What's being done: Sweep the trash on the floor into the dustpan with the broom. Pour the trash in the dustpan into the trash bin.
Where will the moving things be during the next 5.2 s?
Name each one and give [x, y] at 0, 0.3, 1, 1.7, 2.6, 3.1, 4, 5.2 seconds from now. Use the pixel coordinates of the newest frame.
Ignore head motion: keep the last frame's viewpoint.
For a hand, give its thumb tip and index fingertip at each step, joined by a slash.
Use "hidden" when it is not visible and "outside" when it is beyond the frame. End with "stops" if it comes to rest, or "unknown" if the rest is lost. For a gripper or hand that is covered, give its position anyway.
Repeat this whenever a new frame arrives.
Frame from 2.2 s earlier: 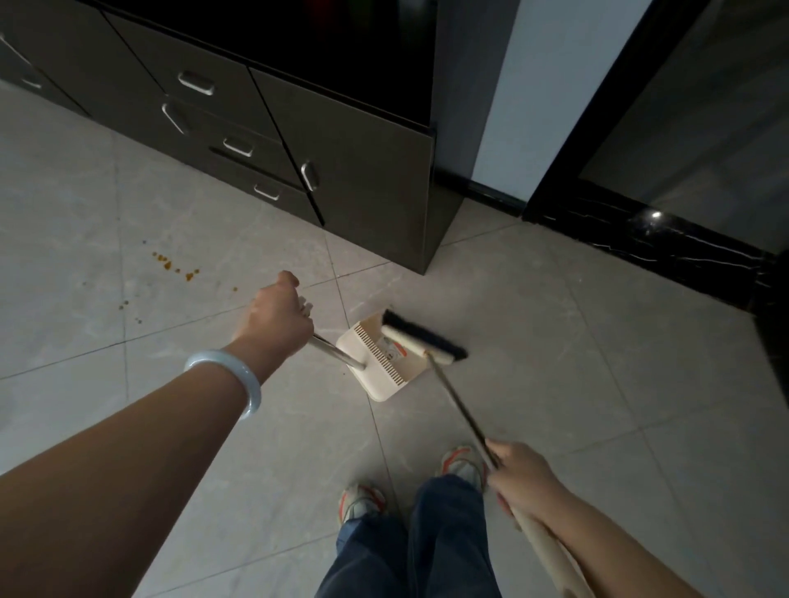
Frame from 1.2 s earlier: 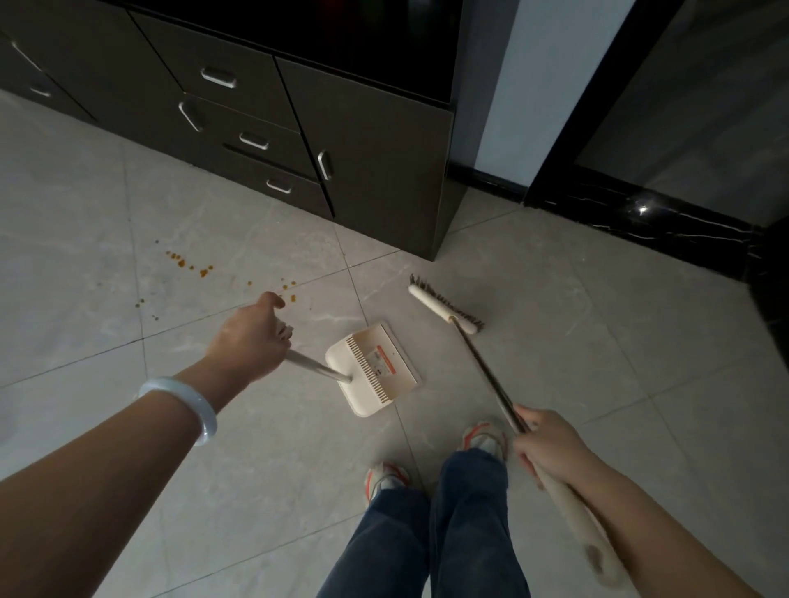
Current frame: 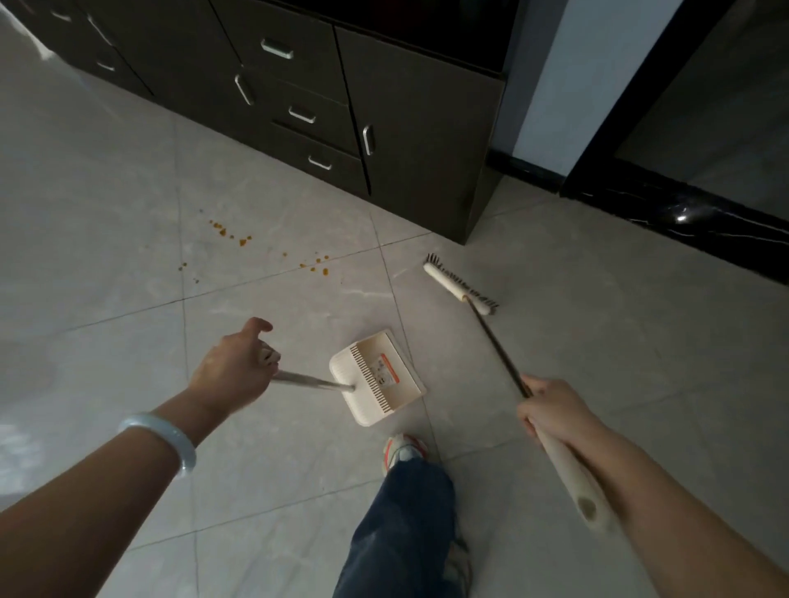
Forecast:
beige broom with black bristles: [505, 361] [436, 435] [440, 525] [427, 540] outside outside outside outside
beige long-handled dustpan: [374, 379] [367, 403] [348, 491] [269, 581] outside outside outside outside
left hand: [276, 359]/[272, 327] [277, 366]/[270, 335] [223, 487]/[218, 449] [139, 568]/[142, 523] outside outside outside outside
right hand: [529, 425]/[513, 387] [464, 494]/[449, 451] outside/[448, 552] outside/[433, 576] outside outside outside outside

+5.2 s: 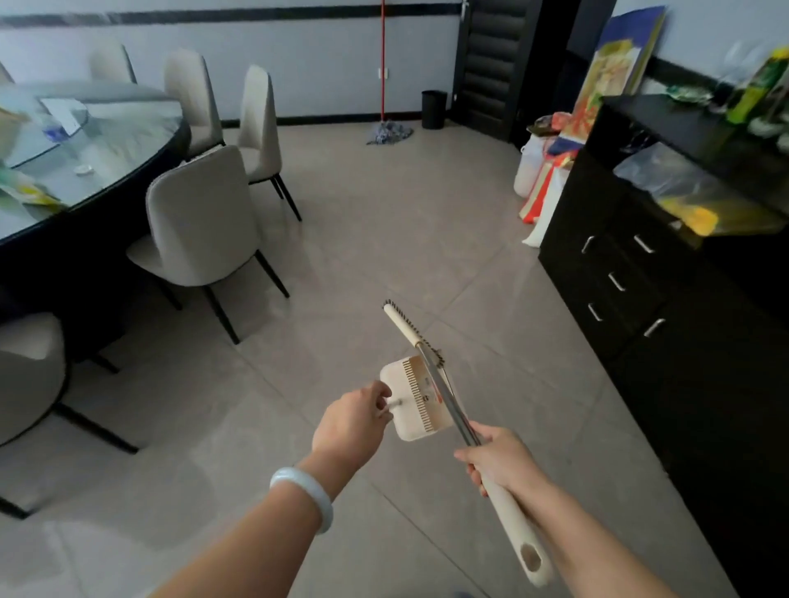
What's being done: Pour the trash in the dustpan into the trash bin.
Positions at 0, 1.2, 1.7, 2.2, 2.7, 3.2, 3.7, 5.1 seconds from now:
beige broom with black bristles: [456, 414] [413, 109] [424, 81] [419, 57] [428, 37] [431, 30] stops
beige long-handled dustpan: [414, 398] [397, 105] [409, 73] [409, 51] [420, 39] [418, 21] [422, 12] [425, 16]
left hand: [390, 405]/[389, 391] [384, 103]/[384, 102] [398, 71]/[397, 71] [401, 51]/[400, 51] [410, 39]/[410, 38] [408, 21]/[407, 20] [411, 17]/[412, 15] [414, 18]/[416, 19]
right hand: [458, 458]/[457, 425] [416, 118]/[413, 114] [427, 86]/[426, 86] [421, 63]/[418, 63] [430, 45]/[428, 40] [431, 34]/[430, 34] stops

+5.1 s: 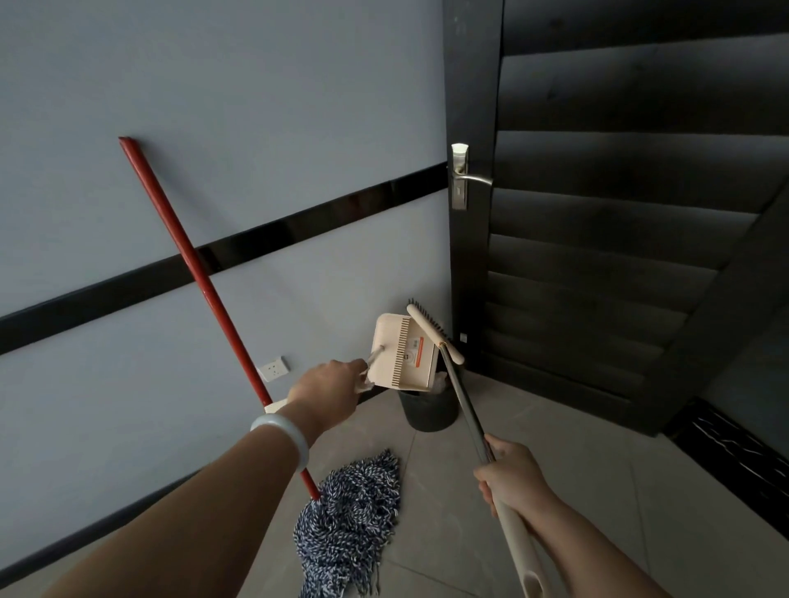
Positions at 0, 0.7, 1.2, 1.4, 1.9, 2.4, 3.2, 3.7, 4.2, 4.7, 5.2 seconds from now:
beige broom with black bristles: [471, 419] [477, 425] [482, 420] [479, 433] [483, 435] [479, 438] [484, 451] [476, 458] [473, 459] [471, 444] [476, 436]
beige long-handled dustpan: [402, 353] [405, 360] [400, 339] [417, 369] [424, 369] [422, 367] [419, 365] [415, 366] [412, 368] [407, 361] [411, 351]
left hand: [353, 382]/[362, 374] [355, 420]/[369, 405] [349, 413]/[365, 397] [360, 426]/[375, 411] [383, 416]/[373, 396] [382, 383]/[358, 419] [388, 464]/[357, 470] [363, 457]/[352, 469] [368, 463]/[360, 469] [350, 488]/[346, 498] [352, 494]/[346, 499]
right hand: [487, 482]/[480, 431] [489, 481]/[483, 432] [495, 480]/[493, 428] [494, 489]/[487, 442] [495, 489]/[490, 440] [492, 493]/[489, 441] [493, 510]/[494, 457] [480, 509]/[484, 459] [478, 515]/[482, 464] [476, 499]/[482, 453] [485, 490]/[486, 443]

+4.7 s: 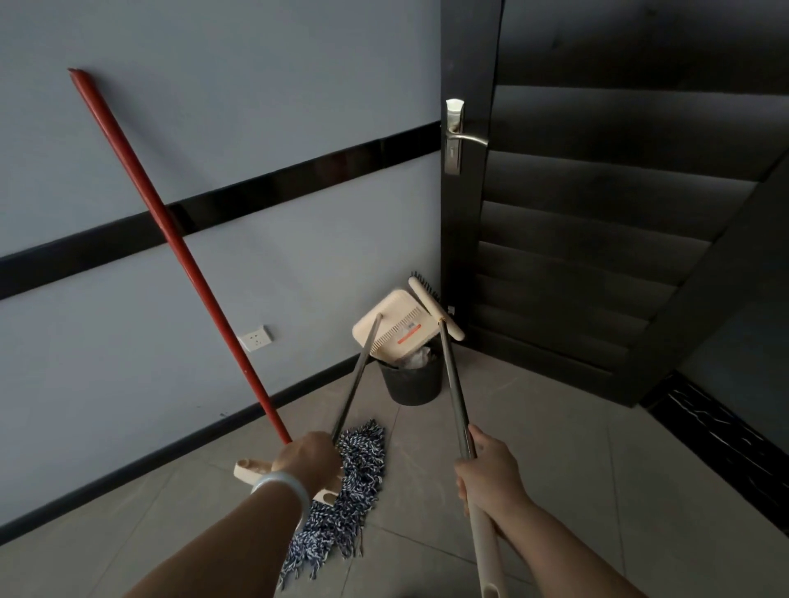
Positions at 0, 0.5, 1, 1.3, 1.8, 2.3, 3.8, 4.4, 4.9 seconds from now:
beige broom with black bristles: [460, 409] [465, 401] [463, 396] [460, 401] [455, 413] [452, 420] [467, 383] [527, 405] [575, 470]
beige long-handled dustpan: [394, 327] [399, 316] [397, 319] [405, 327] [401, 337] [399, 345] [400, 318] [498, 338] [551, 388]
left hand: [334, 454]/[329, 464] [336, 460]/[329, 465] [334, 465]/[325, 474] [341, 449]/[334, 469] [342, 467]/[330, 485] [351, 473]/[348, 476] [362, 413]/[352, 410] [495, 414]/[498, 441] [568, 480]/[568, 513]
right hand: [463, 464]/[470, 419] [473, 455]/[475, 409] [469, 447]/[472, 401] [464, 454]/[471, 408] [461, 464]/[465, 417] [458, 468]/[462, 422] [477, 438]/[478, 389] [535, 460]/[530, 409] [579, 531]/[581, 480]

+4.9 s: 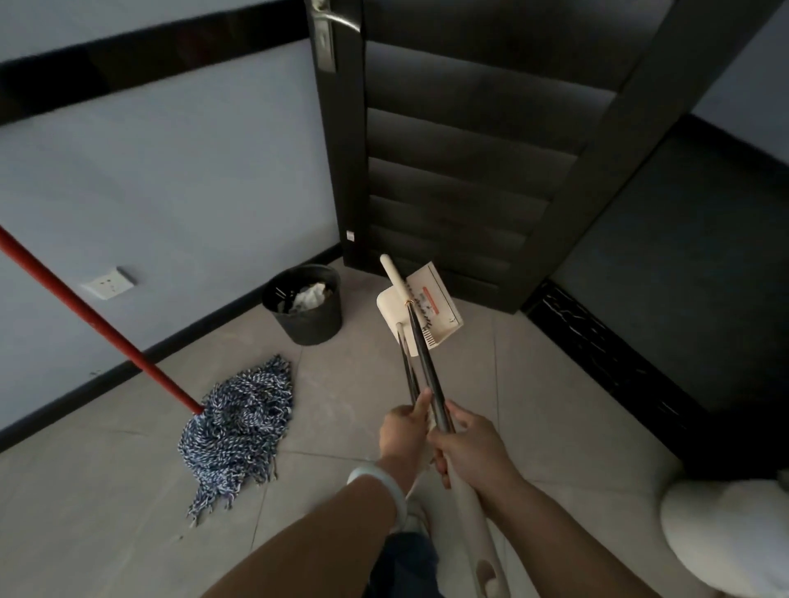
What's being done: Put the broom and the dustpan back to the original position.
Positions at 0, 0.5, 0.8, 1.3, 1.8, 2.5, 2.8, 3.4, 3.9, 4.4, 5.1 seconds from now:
beige broom with black bristles: [434, 385] [432, 418] [422, 421] [409, 425] [352, 396] [243, 314] [215, 277] [185, 212] [180, 206] [184, 158] [154, 190]
beige long-handled dustpan: [422, 309] [415, 362] [404, 360] [412, 361] [396, 388] [290, 391] [254, 381] [214, 324] [207, 311] [195, 292] [211, 309]
left hand: [433, 392]/[434, 420] [445, 429]/[437, 456] [444, 436]/[434, 462] [421, 460]/[412, 444] [359, 411]/[334, 389] [205, 288]/[200, 282] [128, 265]/[160, 239] [96, 160]/[116, 152] [107, 170]/[120, 157] [111, 128]/[119, 121] [110, 170]/[119, 162]
right hand: [433, 437]/[441, 392] [428, 468]/[428, 439] [420, 476]/[427, 439] [415, 456]/[413, 437] [356, 424]/[348, 378] [234, 326]/[235, 319] [206, 299]/[211, 298] [175, 234]/[184, 235] [174, 225]/[182, 226] [174, 188]/[185, 189] [149, 212]/[160, 212]

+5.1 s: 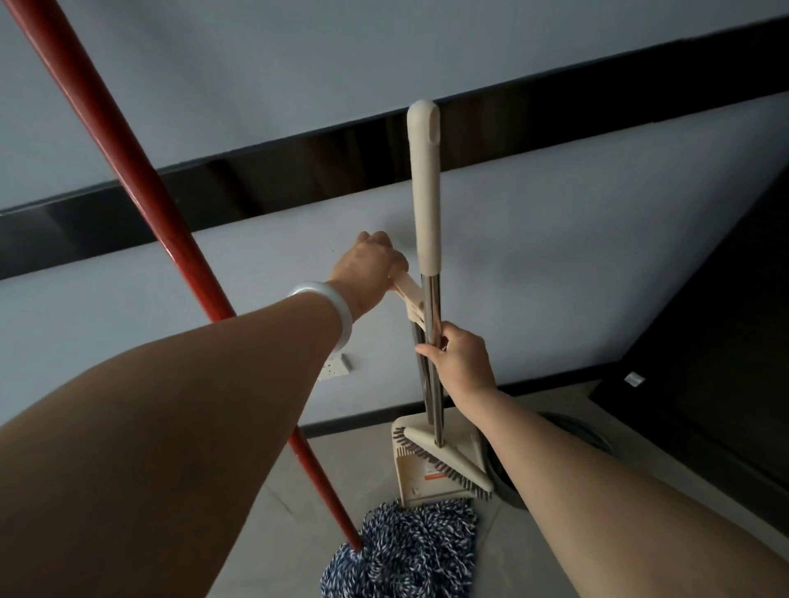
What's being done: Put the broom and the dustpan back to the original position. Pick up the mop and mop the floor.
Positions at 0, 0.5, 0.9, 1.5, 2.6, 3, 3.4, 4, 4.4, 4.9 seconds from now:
beige broom with black bristles: [433, 308] [435, 309] [436, 301] [428, 301] [425, 335] stops
red-handled string mop: [212, 300] [212, 300] [212, 300] [212, 300] [212, 300] [205, 289] [224, 284] [200, 284] [219, 290] [223, 396]
left hand: [392, 276]/[405, 264] [415, 303]/[365, 240] [454, 316]/[404, 241] [442, 312]/[412, 264] [316, 382]/[312, 332] [168, 328]/[226, 298] [179, 272]/[201, 261] [177, 272]/[159, 213] [132, 281]/[137, 204] [53, 393]/[31, 272]
right hand: [416, 342]/[428, 341] [414, 341]/[425, 345] [417, 340]/[426, 344] [420, 341]/[426, 346] [359, 406]/[377, 379] [252, 411]/[283, 390] [181, 356]/[202, 372] [238, 317]/[228, 318] [238, 330]/[250, 333] [268, 456]/[299, 482]

